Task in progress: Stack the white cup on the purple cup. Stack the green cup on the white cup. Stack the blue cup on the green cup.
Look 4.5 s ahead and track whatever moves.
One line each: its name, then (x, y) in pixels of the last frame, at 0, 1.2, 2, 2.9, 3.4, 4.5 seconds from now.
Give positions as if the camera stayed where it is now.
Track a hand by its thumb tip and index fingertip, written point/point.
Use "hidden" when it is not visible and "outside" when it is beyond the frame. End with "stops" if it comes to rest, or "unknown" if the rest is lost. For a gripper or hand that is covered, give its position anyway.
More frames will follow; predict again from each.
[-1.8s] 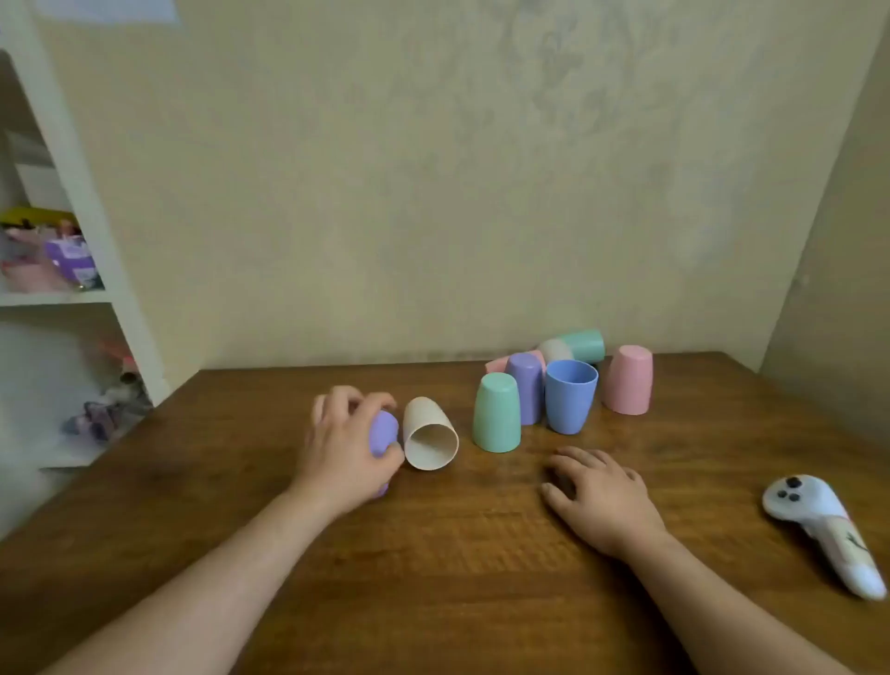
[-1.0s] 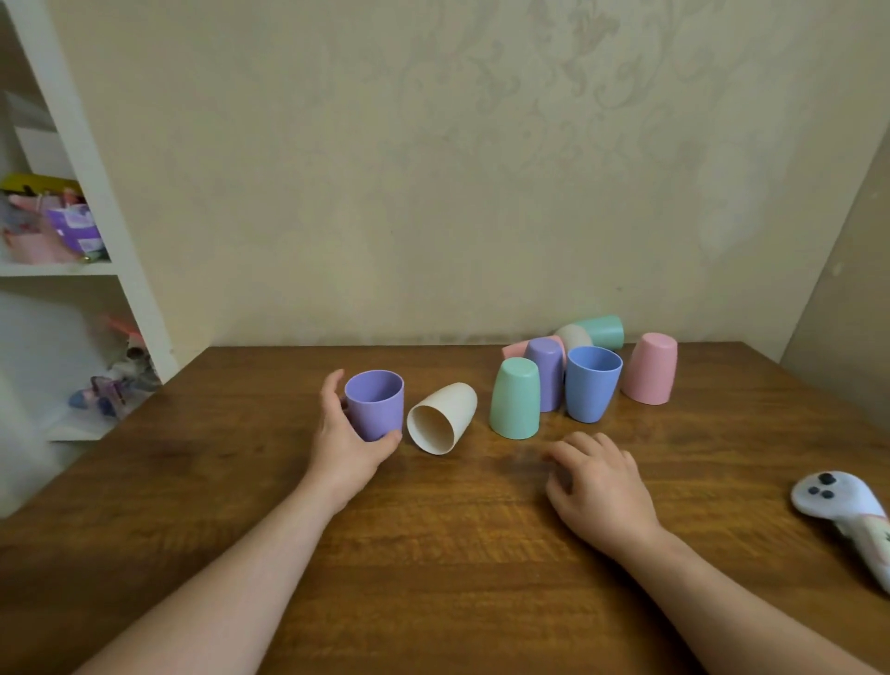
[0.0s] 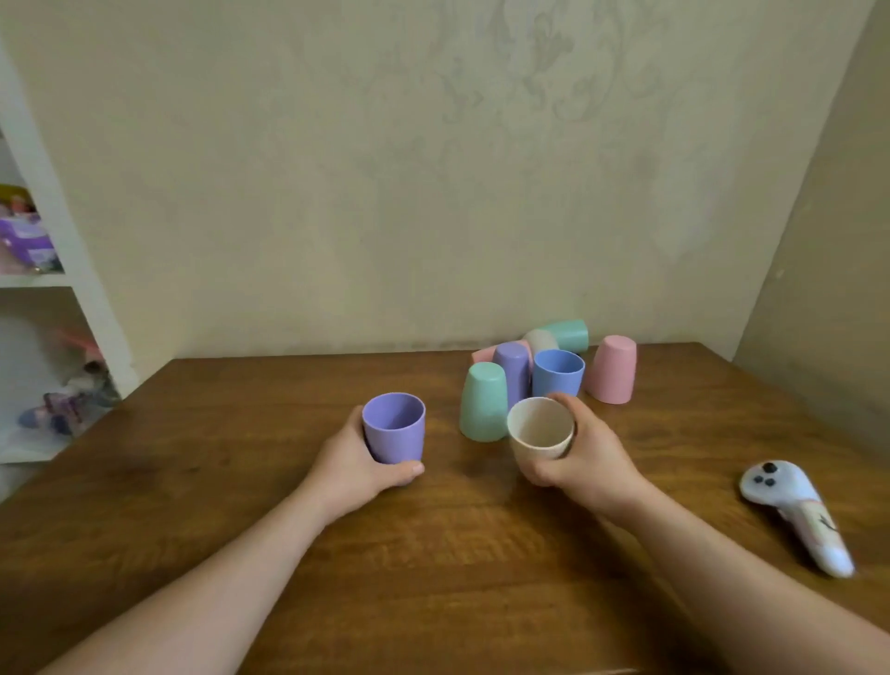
purple plastic cup: (395, 429) (456, 443) (416, 418) (439, 437) (456, 447) (474, 422)
white plastic cup: (540, 436) (466, 398) (411, 375) (433, 380) (442, 392) (465, 378)
green plastic cup: (484, 402) hidden (478, 413) (505, 318) (447, 338) (466, 340)
left hand: (424, 470)/(392, 412) (498, 461)/(463, 397) (440, 413)/(405, 373) (463, 403)/(430, 360) (484, 405)/(467, 362) (494, 396)/(463, 359)
right hand: (523, 460)/(534, 412) (436, 424)/(469, 360) (509, 421)/(465, 381) (483, 322)/(510, 306) (423, 371)/(453, 306) (535, 395)/(566, 368)

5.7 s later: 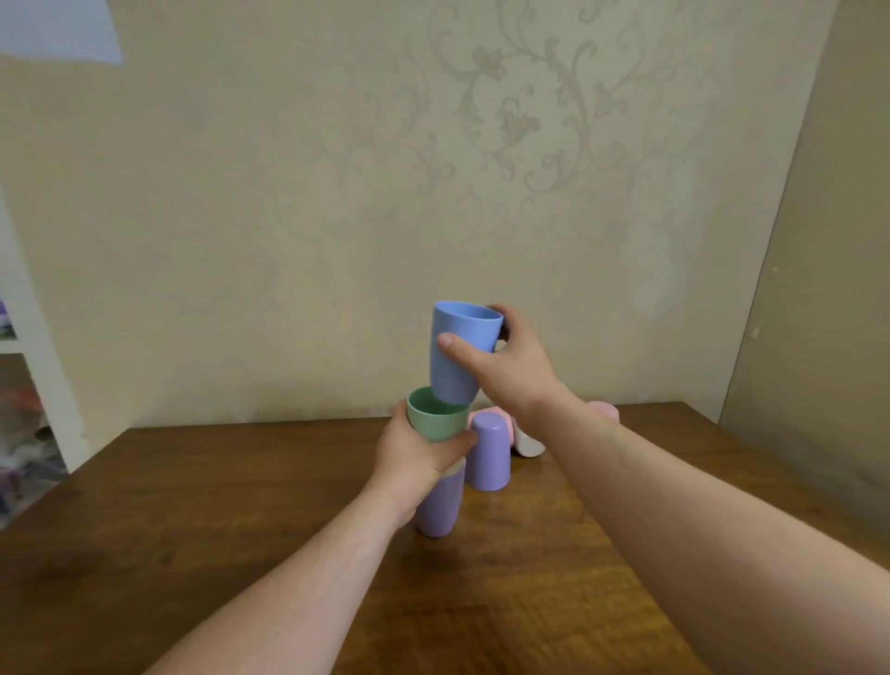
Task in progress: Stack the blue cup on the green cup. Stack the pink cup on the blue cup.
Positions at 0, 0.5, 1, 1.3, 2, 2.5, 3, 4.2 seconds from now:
purple plastic cup: (439, 507) (439, 507) (439, 507) (439, 507) (439, 507) (439, 507) (439, 507) (556, 516)
white plastic cup: (452, 468) (452, 468) (452, 468) (452, 468) (452, 468) (452, 468) (452, 468) (568, 464)
green plastic cup: (437, 419) (433, 426) (448, 421) (462, 427) (445, 427) (450, 424) (467, 437) (560, 435)
blue plastic cup: (462, 351) (442, 377) (454, 376) (471, 382) (454, 383) (464, 386) (478, 406) (575, 398)
pink plastic cup: (604, 413) (604, 413) (604, 413) (600, 448) (576, 470) (565, 334) (502, 333) (585, 356)
purple plastic cup: (488, 451) (488, 451) (488, 451) (488, 451) (488, 451) (488, 451) (488, 451) (508, 432)
left hand: (485, 427)/(447, 411) (471, 433)/(460, 406) (484, 434)/(452, 408) (496, 444)/(467, 415) (479, 435)/(449, 410) (498, 420)/(449, 384) (506, 435)/(469, 394) (527, 457)/(517, 394)
right hand: (444, 340)/(474, 316) (418, 401)/(443, 365) (513, 384)/(547, 330) (594, 434)/(599, 408) (550, 489)/(593, 446) (516, 337)/(534, 316) (463, 346)/(486, 311) (534, 489)/(561, 447)

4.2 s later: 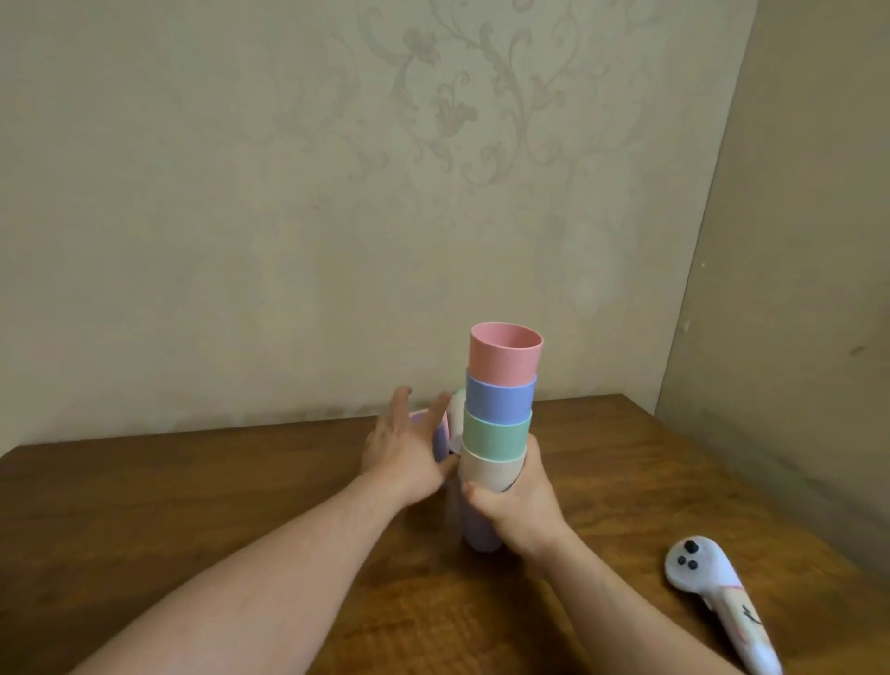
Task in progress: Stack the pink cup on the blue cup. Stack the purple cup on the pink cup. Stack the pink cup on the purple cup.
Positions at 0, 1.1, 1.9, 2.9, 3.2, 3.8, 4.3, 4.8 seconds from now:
purple plastic cup: (478, 526) (394, 521) (393, 519) (358, 499) stops
white plastic cup: (491, 470) (388, 473) (384, 471) (338, 460) stops
green plastic cup: (495, 436) (402, 431) (398, 431) (380, 428) (335, 415) (343, 419) (343, 424) (346, 426)
blue plastic cup: (499, 399) (392, 400) (378, 399) (378, 399) (378, 399) (378, 399) (331, 387) (335, 387)
pink plastic cup: (503, 356) (400, 352) (333, 349) stops
purple plastic cup: (434, 437) (274, 486) (377, 251) (322, 304) stops
pink plastic cup: (431, 425) (431, 425) (431, 425) (431, 425) (431, 425) (458, 457) (483, 466) (475, 480)
left hand: (461, 459)/(453, 394) (303, 521)/(277, 469) (408, 255)/(378, 223) (411, 448)/(387, 402) (376, 424)/(340, 393) (381, 424)/(347, 392) (362, 403)/(310, 359) (369, 369)/(340, 347)
right hand: (467, 494)/(495, 448) (367, 494)/(400, 439) (360, 494)/(390, 450) (409, 554)/(412, 469) (499, 437)/(527, 415) (457, 483)/(478, 428) (467, 492)/(512, 424) (452, 487)/(490, 428)

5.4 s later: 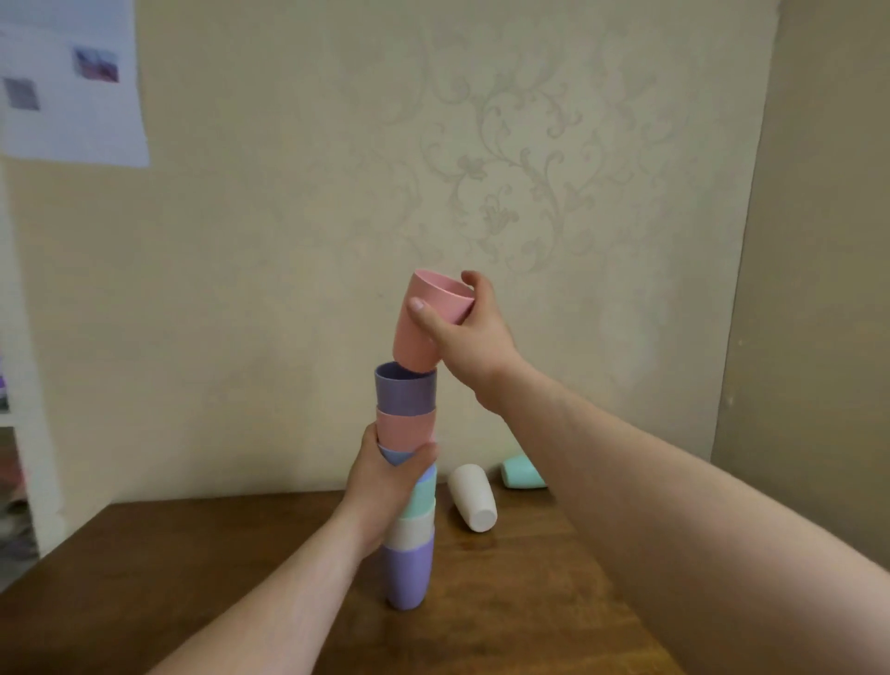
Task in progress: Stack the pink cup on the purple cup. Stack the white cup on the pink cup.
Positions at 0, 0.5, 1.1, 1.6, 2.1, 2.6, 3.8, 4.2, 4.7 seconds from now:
white plastic cup: (410, 532) (410, 532) (395, 499) (394, 497) (406, 520) (407, 532) stops
green plastic cup: (419, 498) (421, 505) (397, 476) (397, 475) (407, 495) stops
blue plastic cup: (406, 461) (403, 463) (400, 459) (400, 459) (400, 459) (400, 459) (400, 459) (400, 459) (422, 473)
pink plastic cup: (406, 430) (399, 423) (399, 423) (399, 423) (399, 423) (408, 431) (420, 436) (422, 437) (404, 429)
purple plastic cup: (406, 391) (406, 391) (406, 391) (406, 391) (406, 391) (406, 391) (401, 391) (401, 392) (442, 375)
pink plastic cup: (430, 320) (402, 352) (398, 358) stops
white plastic cup: (473, 497) (473, 497) (473, 497) (435, 476) (467, 524) (474, 544) (402, 295) (390, 308) (399, 319)
left hand: (436, 441)/(408, 427) (444, 472)/(408, 444) (431, 494)/(397, 467) (429, 494)/(398, 469) (440, 519)/(404, 482) (424, 408)/(372, 380) (443, 393)/(408, 376) (443, 396)/(406, 378) (444, 440)/(407, 407)
right hand: (414, 301)/(466, 273) (380, 362)/(422, 321) (456, 451)/(471, 419) (447, 495)/(471, 456) (466, 542)/(497, 482) (470, 561)/(498, 492) (397, 296)/(449, 243) (383, 322)/(427, 270) (402, 345)/(425, 294)

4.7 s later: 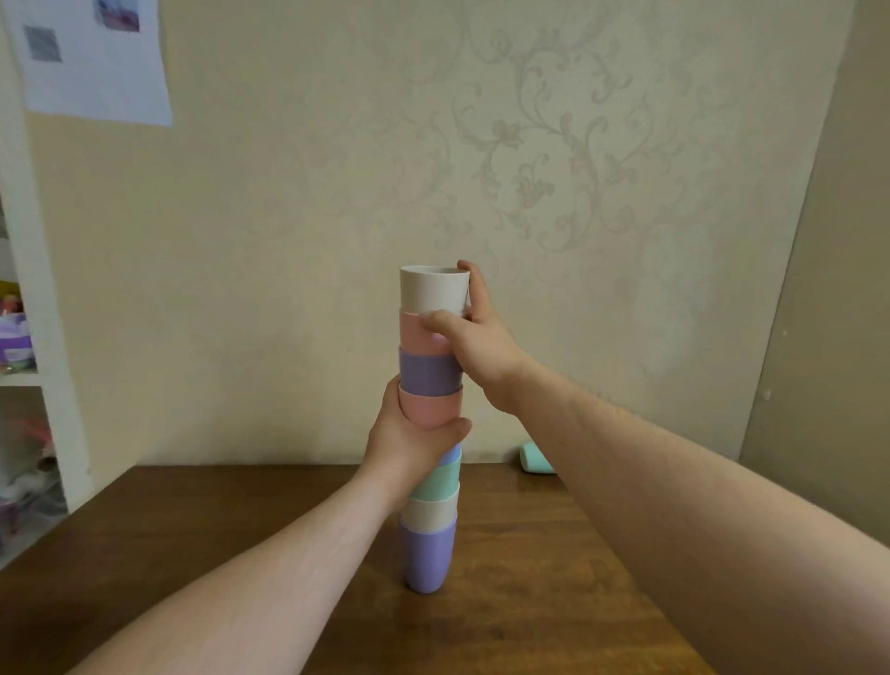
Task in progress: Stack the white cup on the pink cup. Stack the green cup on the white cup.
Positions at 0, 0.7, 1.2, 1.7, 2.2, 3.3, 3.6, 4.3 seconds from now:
purple plastic cup: (427, 560) (427, 560) (427, 560) (427, 560) (427, 560) (427, 560) (427, 560) (438, 517)
white plastic cup: (430, 514) (430, 514) (430, 514) (430, 514) (430, 514) (430, 514) (430, 514) (442, 476)
green plastic cup: (438, 482) (438, 482) (438, 482) (438, 482) (438, 482) (438, 482) (455, 498) (443, 448)
blue plastic cup: (449, 455) (479, 410) (477, 416) (482, 450) (475, 482) (474, 484) (453, 469) (445, 418)
pink plastic cup: (430, 408) (459, 377) (459, 384) (458, 405) (454, 425) (453, 428) (449, 432) (446, 388)
purple plastic cup: (430, 373) (430, 373) (430, 373) (430, 373) (430, 373) (430, 373) (453, 386) (446, 355)
white plastic cup: (434, 290) (465, 295) stops
green plastic cup: (537, 459) (537, 459) (579, 448) (539, 526) (560, 413) (463, 251) stops
left hand: (469, 422)/(431, 385) (491, 389)/(453, 356) (489, 399)/(456, 367) (497, 421)/(452, 377) (496, 447)/(448, 395) (491, 445)/(446, 399) (493, 513)/(447, 445) (460, 529)/(436, 481)
right hand: (430, 320)/(455, 266) (555, 460)/(534, 427) (553, 474)/(541, 456) (522, 560)/(545, 500) (525, 406)/(554, 395) (430, 273)/(480, 224) (432, 415)/(461, 343) (422, 500)/(444, 457)

